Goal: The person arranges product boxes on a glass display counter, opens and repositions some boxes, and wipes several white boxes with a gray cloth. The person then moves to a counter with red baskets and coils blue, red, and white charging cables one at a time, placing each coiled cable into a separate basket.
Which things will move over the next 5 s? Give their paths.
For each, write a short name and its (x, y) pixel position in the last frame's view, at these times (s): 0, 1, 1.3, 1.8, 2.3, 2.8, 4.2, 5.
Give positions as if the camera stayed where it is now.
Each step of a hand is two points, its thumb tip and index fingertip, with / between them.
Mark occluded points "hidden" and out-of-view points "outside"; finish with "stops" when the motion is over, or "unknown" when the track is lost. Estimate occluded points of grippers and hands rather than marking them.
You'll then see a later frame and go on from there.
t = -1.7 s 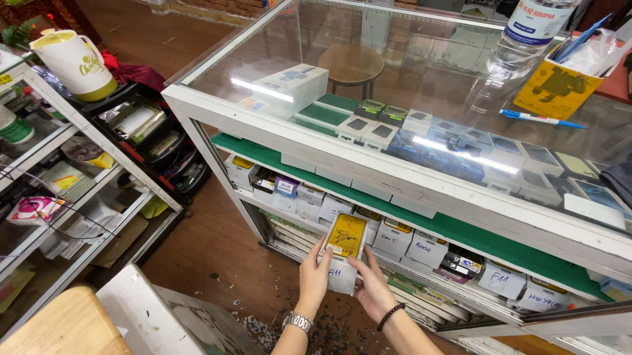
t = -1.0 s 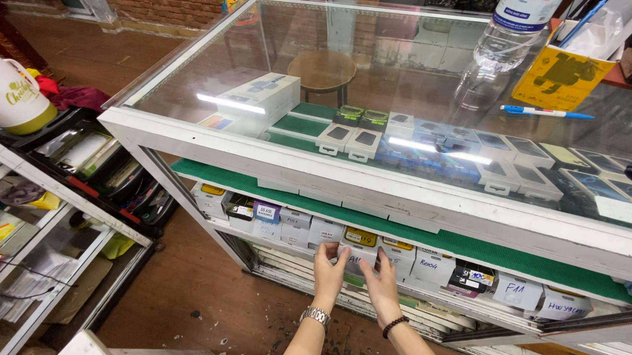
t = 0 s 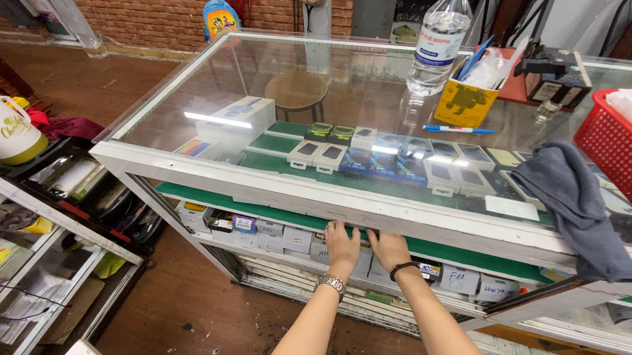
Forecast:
white earbud box with black 4B label: (368, 221) (367, 211) (426, 178) (433, 186) stops
white earbud box with gold stickers: (330, 214) (330, 214) (330, 214) (332, 225) (334, 236) (329, 192) (437, 162) (437, 162)
white earbud box with gold stickers: (250, 199) (250, 199) (250, 199) hidden hidden hidden hidden (201, 240)
left hand: (359, 225)/(344, 217) (336, 226)/(332, 212) (314, 201)/(321, 203) (320, 213)/(310, 208) (318, 229)/(317, 235) (308, 205)/(292, 178) (257, 193)/(244, 190) (175, 254)/(177, 245)
right hand: (365, 228)/(373, 220) (394, 220)/(397, 201) (439, 169)/(447, 159) (335, 216)/(341, 209) (353, 221)/(352, 224) (357, 208)/(364, 176) (305, 201)/(316, 197) (287, 255)/(298, 227)

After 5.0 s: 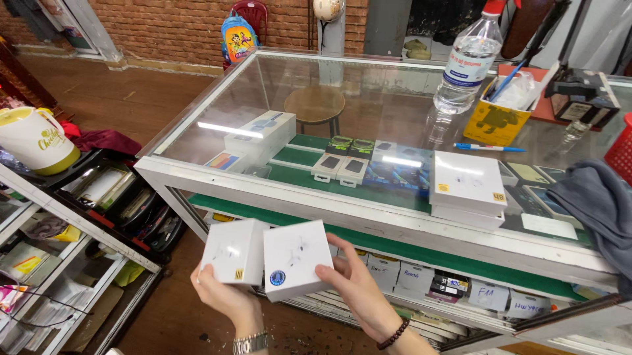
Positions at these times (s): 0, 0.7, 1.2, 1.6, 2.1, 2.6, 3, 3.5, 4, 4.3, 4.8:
white earbud box with gold stickers: (468, 182) (468, 182) (468, 182) (457, 173) (480, 221) (501, 252) (479, 254) (468, 259) (456, 265) (440, 238) (442, 245)
white earbud box with round blue sticker: (297, 259) (391, 175) (400, 181) stops
white earbud box with gold stickers: (234, 252) (335, 164) (343, 166) stops
gray cloth: (598, 212) (598, 212) (598, 212) (564, 191) (500, 211) (524, 224) (535, 254) (505, 270) (500, 262) (489, 285) (512, 266)
left hand: (209, 266)/(209, 257) (323, 169)/(307, 158) (374, 211)/(360, 187) (453, 201)/(422, 142) (513, 252)/(476, 170) (514, 288)/(454, 202) (497, 280)/(486, 256) (493, 301)/(484, 282) (460, 261)/(453, 250) (438, 250)/(447, 241) (439, 244)/(454, 239)
right hand: (321, 270)/(328, 241) (389, 176)/(412, 163) (394, 221)/(395, 199) (537, 214)/(570, 186) (487, 248)/(495, 211) (507, 238)/(510, 211) (529, 290)/(535, 253) (528, 281)/(521, 260) (508, 276)/(518, 255) (470, 303)/(478, 272) (497, 276)/(514, 255)

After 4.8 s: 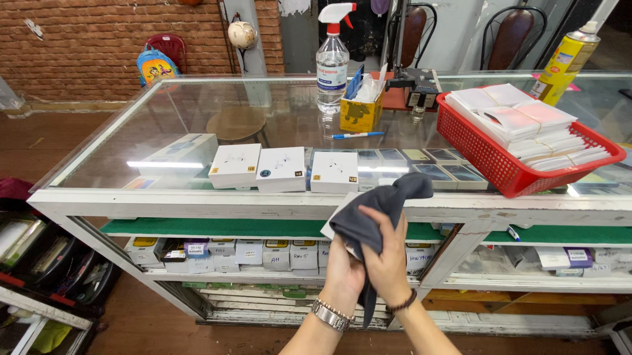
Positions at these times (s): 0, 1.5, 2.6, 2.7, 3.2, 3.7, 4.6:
white earbud box with black 4B label: (334, 171) (334, 171) (334, 171) (334, 171) (334, 171) (335, 171) (342, 237)
white earbud box with gold stickers: (338, 219) (341, 202) (282, 235) (287, 233) (286, 229) (283, 225) (283, 225)
gray cloth: (376, 219) (424, 192) (442, 194) (442, 194) (442, 194) (442, 194) (361, 207)
left hand: (338, 220)/(353, 215) (324, 189)/(327, 183) (281, 228)/(258, 220) (285, 230)/(269, 224) (301, 237)/(291, 226) (327, 217)/(337, 223) (320, 213)/(342, 206)
right hand: (369, 230)/(371, 209) (418, 166)/(429, 158) (298, 242)/(304, 232) (300, 239)/(308, 229) (295, 253)/(304, 226) (342, 199)/(353, 150) (342, 237)/(343, 209)

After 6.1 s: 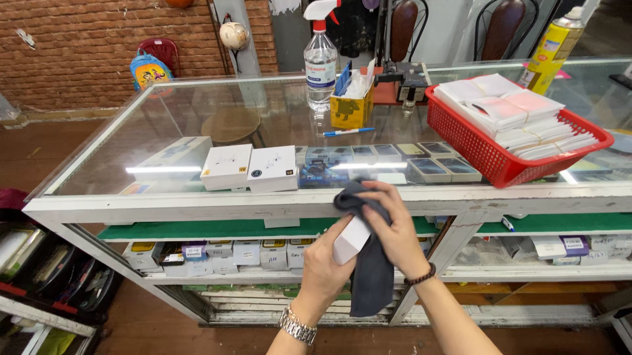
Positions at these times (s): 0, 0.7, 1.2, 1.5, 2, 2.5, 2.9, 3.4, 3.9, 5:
white earbud box with black 4B label: (352, 239) (355, 236) (316, 225) (327, 261) (325, 231) (309, 235) (304, 230) (297, 222) stops
white earbud box with round blue sticker: (274, 168) (274, 168) (274, 168) (274, 168) (274, 168) (274, 168) (274, 168) (276, 157) (281, 156) (319, 216)
gray cloth: (368, 242) (374, 214) (398, 187) (404, 179) (402, 184) (402, 184) (402, 184) (402, 184) (402, 184) (339, 200)
left hand: (357, 248)/(349, 217) (340, 208)/(342, 212) (290, 211)/(298, 213) (309, 250)/(306, 248) (304, 226)/(292, 224) (288, 227)/(285, 223) (278, 235)/(273, 222) (282, 190)/(261, 179) (276, 168)/(269, 167) (320, 203)/(304, 197)
right hand: (372, 206)/(367, 193) (387, 188)/(368, 186) (399, 162)/(404, 153) (364, 189)/(367, 171) (339, 239)/(333, 222) (318, 234)/(321, 230) (302, 242)/(303, 227) (297, 175)/(302, 173) (299, 151)/(313, 146) (334, 196)/(334, 171)

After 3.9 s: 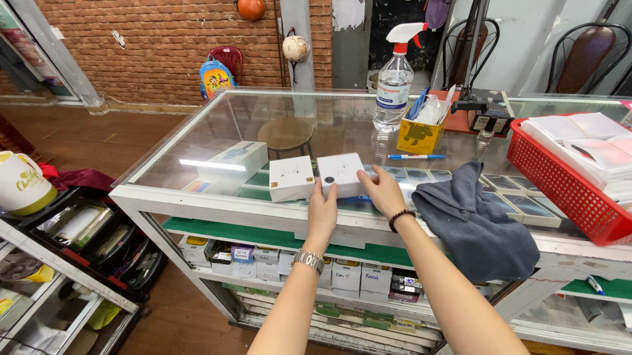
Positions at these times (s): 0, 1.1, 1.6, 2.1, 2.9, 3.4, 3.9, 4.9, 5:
white earbud box with round blue sticker: (342, 175) (377, 244) (412, 265) (362, 256) (342, 267) (284, 256) (281, 245) hidden hidden
white earbud box with gold stickers: (291, 177) (291, 177) (291, 177) (291, 177) (291, 177) (291, 177) (291, 177) (298, 168) (299, 166)
gray cloth: (474, 222) (403, 230) (424, 257) (415, 275) (421, 197) (430, 198) stops
left hand: (333, 185)/(324, 181) (377, 228)/(359, 219) (411, 278)/(398, 237) (339, 246)/(352, 236) (322, 261)/(328, 256) (265, 255)/(267, 253) (274, 231)/(266, 233) (295, 171)/(269, 165) (307, 170)/(270, 158)
right hand: (358, 170)/(371, 166) (393, 224)/(396, 197) (412, 217)/(405, 210) (400, 257)/(402, 241) (404, 189)/(412, 158) (294, 282)/(288, 252) (287, 266)/(293, 241) (336, 173)/(342, 167) (340, 173)/(345, 167)

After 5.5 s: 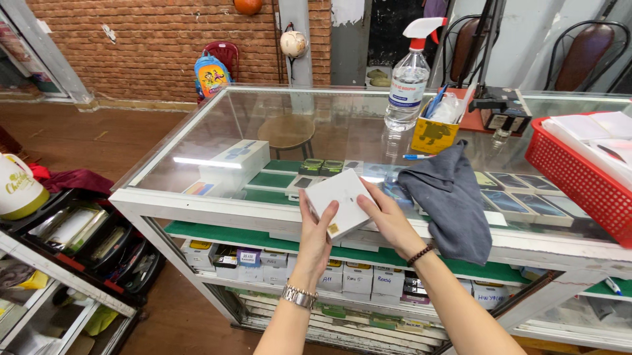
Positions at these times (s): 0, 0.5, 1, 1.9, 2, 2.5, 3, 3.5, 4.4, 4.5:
white earbud box with gold stickers: (341, 203) (357, 232) (368, 238) (336, 250) (326, 246) (274, 276) (238, 242) hidden hidden hidden
gray cloth: (449, 200) (385, 230) (406, 234) (397, 281) (411, 252) (403, 199) stops
left hand: (334, 207)/(312, 190) (325, 216)/(345, 205) (362, 227)/(351, 215) (313, 240)/(319, 229) (303, 240)/(314, 229) (260, 263)/(258, 260) (231, 234)/(231, 240) (261, 233)/(244, 231) (290, 253)/(270, 239) (314, 274)/(304, 256)
right hand: (363, 197)/(360, 180) (377, 223)/(382, 207) (410, 197)/(408, 178) (385, 242)/(386, 231) (398, 214)/(404, 203) (305, 303)/(300, 254) (258, 262)/(268, 237) (259, 266)/(275, 242) (313, 263)/(309, 260) (325, 263)/(321, 260)

